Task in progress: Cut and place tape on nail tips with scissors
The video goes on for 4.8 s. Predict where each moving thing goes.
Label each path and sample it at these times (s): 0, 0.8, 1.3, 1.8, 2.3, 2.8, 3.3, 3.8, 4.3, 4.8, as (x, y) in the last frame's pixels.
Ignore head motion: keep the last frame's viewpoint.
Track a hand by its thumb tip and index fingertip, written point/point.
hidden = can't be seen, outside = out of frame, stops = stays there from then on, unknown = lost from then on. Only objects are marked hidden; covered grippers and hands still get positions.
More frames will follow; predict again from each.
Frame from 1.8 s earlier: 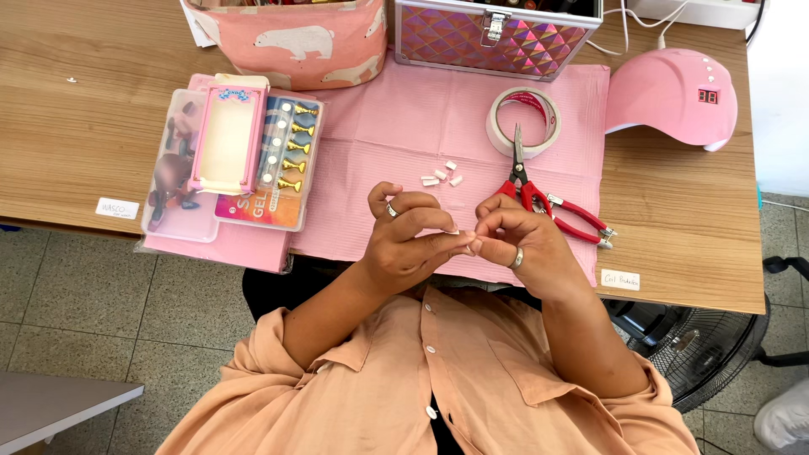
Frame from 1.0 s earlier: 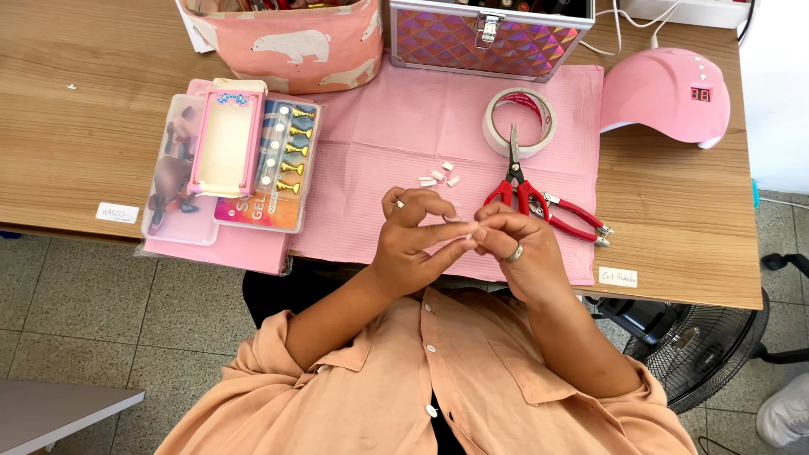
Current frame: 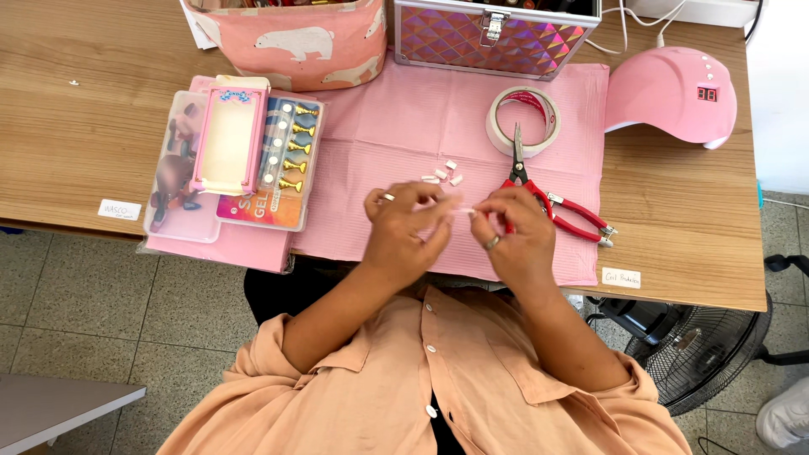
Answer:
red-handled scissors: (518, 177) (518, 177) (519, 182) (484, 247) (463, 261) (458, 255) (459, 254) (465, 258) (460, 257) (459, 254)
small square of white tape: (438, 201) (420, 199) (435, 209) (434, 196) (437, 200) (441, 200) (443, 201) (441, 201) (448, 216) (445, 215)
clear nail tip: (464, 211) (453, 190) stops
left hand: (450, 219)/(460, 205) (414, 196)/(414, 189) (435, 211)/(434, 205) (426, 199)/(426, 186) (429, 197)/(432, 191) (436, 199)/(439, 190) (436, 199)/(437, 190) (431, 198)/(431, 192) (442, 216)/(414, 189) (443, 216)/(415, 191)
right hand: (473, 213)/(476, 210) (511, 192)/(524, 191) (503, 221)/(541, 211) (463, 295)/(470, 255) (478, 313)/(452, 272) (463, 298)/(452, 268) (460, 290)/(454, 269) (470, 290)/(450, 266) (465, 296)/(449, 268) (457, 288)/(455, 270)

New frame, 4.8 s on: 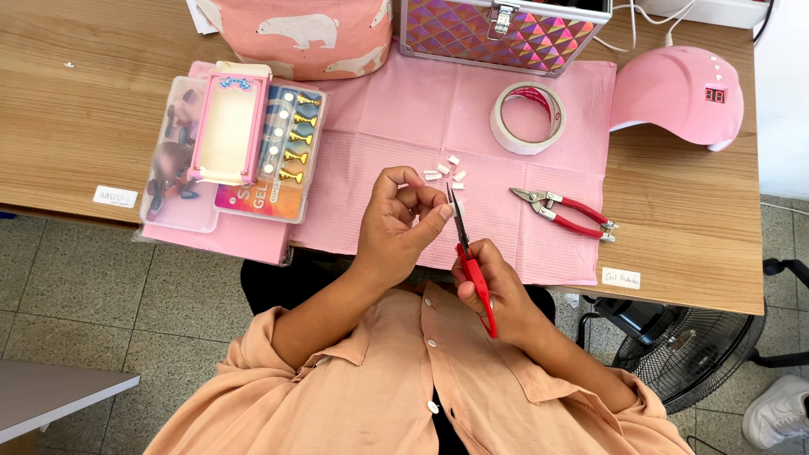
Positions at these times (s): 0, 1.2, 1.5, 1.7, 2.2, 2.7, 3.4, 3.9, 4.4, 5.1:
red-handled scissors: (465, 250) (479, 241) (484, 231) (540, 190) (545, 181) stops
small square of white tape: (451, 210) (446, 227) (453, 217) (459, 209) (461, 234) (476, 258) (484, 240) (500, 195) (481, 192) (476, 191)
left hand: (448, 210)/(421, 185) (436, 227)/(437, 220) (442, 222)/(438, 222) (446, 210)/(451, 214) (455, 228)/(449, 234) (465, 255)/(469, 260) (468, 248)/(476, 243) (436, 199)/(429, 197) (438, 202)/(434, 194) (457, 221)/(463, 216)
right hand: (460, 284)/(458, 266) (481, 263)/(506, 236) (485, 258)/(511, 229) (526, 227)/(563, 204) (528, 217)/(565, 201) (473, 266)/(475, 260) (489, 242)/(491, 239) (505, 210)/(501, 205) (477, 214)/(484, 193) (472, 218)/(475, 199)

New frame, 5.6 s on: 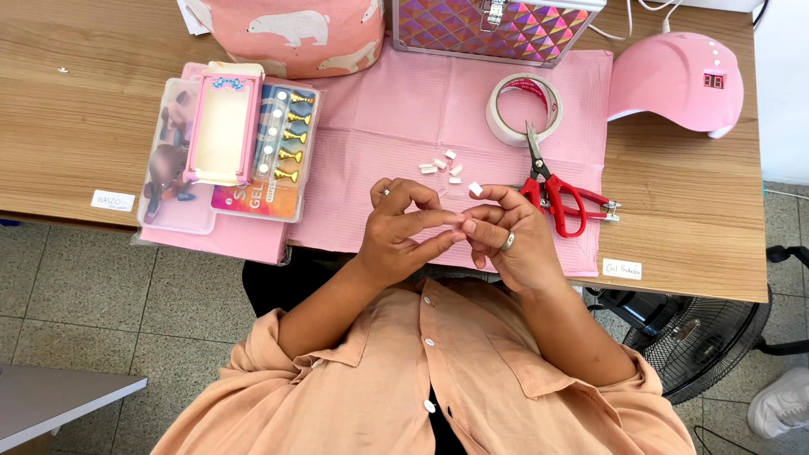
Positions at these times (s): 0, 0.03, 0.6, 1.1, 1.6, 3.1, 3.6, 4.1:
small square of white tape: (475, 188) (475, 187) (463, 231) (461, 232) (460, 234) hidden hidden hidden
clear nail tip: (460, 225) (460, 225) (460, 233) (459, 234) (460, 235) (469, 253) (463, 251) (452, 171)
left hand: (460, 232)/(461, 221) (460, 232)/(460, 220) (463, 231)/(462, 223) (461, 230)/(462, 225) (462, 233)/(461, 227) (468, 258)/(465, 246) (465, 258)/(464, 245) (402, 199)/(400, 173)
right hand: (469, 226)/(477, 198) (472, 223)/(478, 198) (470, 229)/(471, 234) (465, 232)/(468, 237) (464, 233)/(467, 240) (475, 254)/(469, 258) (459, 250)/(464, 254) (457, 171)/(458, 173)

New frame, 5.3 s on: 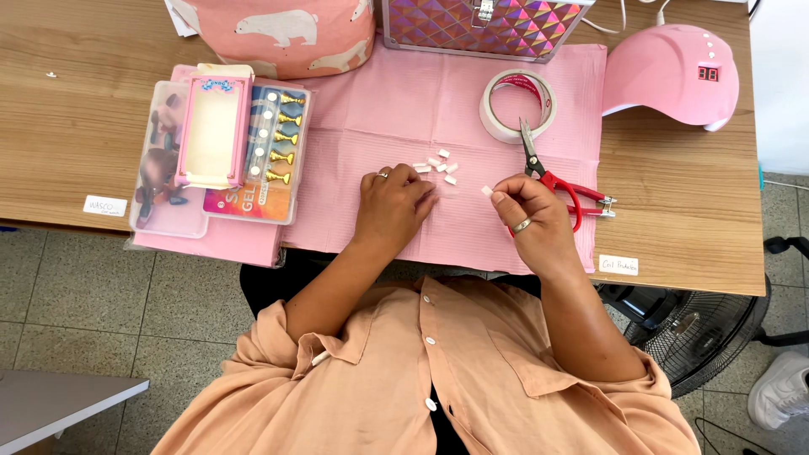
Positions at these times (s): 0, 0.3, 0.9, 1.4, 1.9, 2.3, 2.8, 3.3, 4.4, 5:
clear nail tip: hidden (447, 211) (460, 229) (461, 232) (459, 237) (460, 238) (460, 251) (459, 250) hidden hidden
left hand: (433, 196)/(428, 190) (441, 213)/(440, 211) (460, 235)/(461, 226) (459, 234)/(457, 222) (460, 241)/(460, 233) (461, 241)/(461, 235) (458, 253)/(459, 256) (465, 258)/(464, 245) (421, 168)/(425, 160) (484, 144)/(492, 129)
right hand: (498, 198)/(497, 199) (455, 215)/(469, 192) (468, 227)/(471, 199) (473, 238)/(476, 238) (465, 237)/(471, 245) (462, 237)/(466, 241) (461, 253)/(468, 248) (470, 267)/(467, 254) (538, 215)/(551, 204) (517, 222)/(557, 197)

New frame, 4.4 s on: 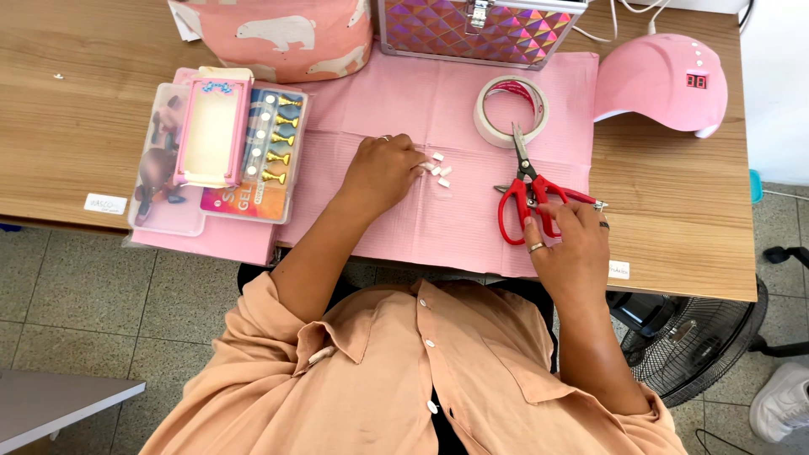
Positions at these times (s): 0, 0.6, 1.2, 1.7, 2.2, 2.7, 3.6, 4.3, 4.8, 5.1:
red-handled scissors: (526, 176) (526, 176) (522, 197) (508, 192) (508, 192) (508, 195) (552, 244) (513, 265) (503, 255) (503, 254)
roll of white tape: (511, 111) (518, 111) (449, 126) (461, 234) (452, 239) (447, 230) (441, 246) (443, 244) (448, 243) (451, 246)
left hand: (417, 171)/(421, 163) (479, 149)/(487, 134) (433, 167)/(434, 159) (442, 269)/(444, 253) (445, 266)/(447, 253) (456, 259)/(451, 227) (435, 277)/(427, 276) (435, 259)/(451, 233) (443, 268)/(458, 234) (455, 251)/(457, 233)
right hand: (531, 218)/(544, 208) (511, 225)/(551, 201) (507, 237)/(541, 213) (480, 248)/(469, 243) (461, 209)/(457, 224) (506, 227)/(538, 220) (540, 286)/(565, 243) (516, 296)/(543, 258) (523, 278)/(540, 253) (531, 277)/(550, 258)

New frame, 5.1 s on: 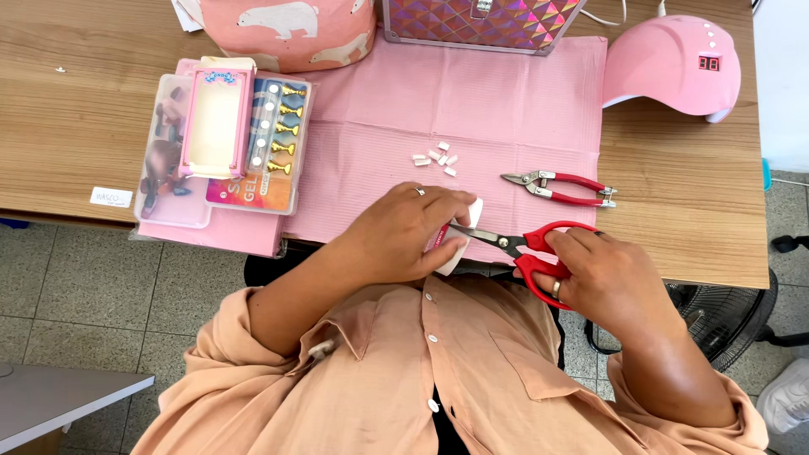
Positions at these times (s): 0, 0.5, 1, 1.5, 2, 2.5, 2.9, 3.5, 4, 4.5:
red-handled scissors: (509, 244) (516, 242) (536, 221) (522, 219) (524, 229) (524, 229) (524, 229) (523, 223) (491, 266) (460, 267)
roll of white tape: (456, 235) (458, 230) (525, 123) (513, 138) stops
strip of white tape: hidden hidden hidden (457, 184) (443, 223) (463, 219) (462, 224) (450, 220) stops
left hand: (460, 241)/(463, 222) (454, 253)/(438, 210) (500, 141)/(530, 129) (449, 187)/(451, 180) (434, 224)/(440, 215) (425, 213)/(423, 186) (449, 228)/(451, 230) (432, 222)/(434, 224) stops
right hand: (538, 267)/(557, 247) (534, 265)/(557, 249) (548, 253)/(567, 221) (520, 226)/(523, 216) (450, 223)/(451, 215) (475, 218)/(476, 222) (481, 216)/(469, 228) (540, 258)/(555, 230) (475, 341)/(461, 282) (465, 336)/(441, 287)

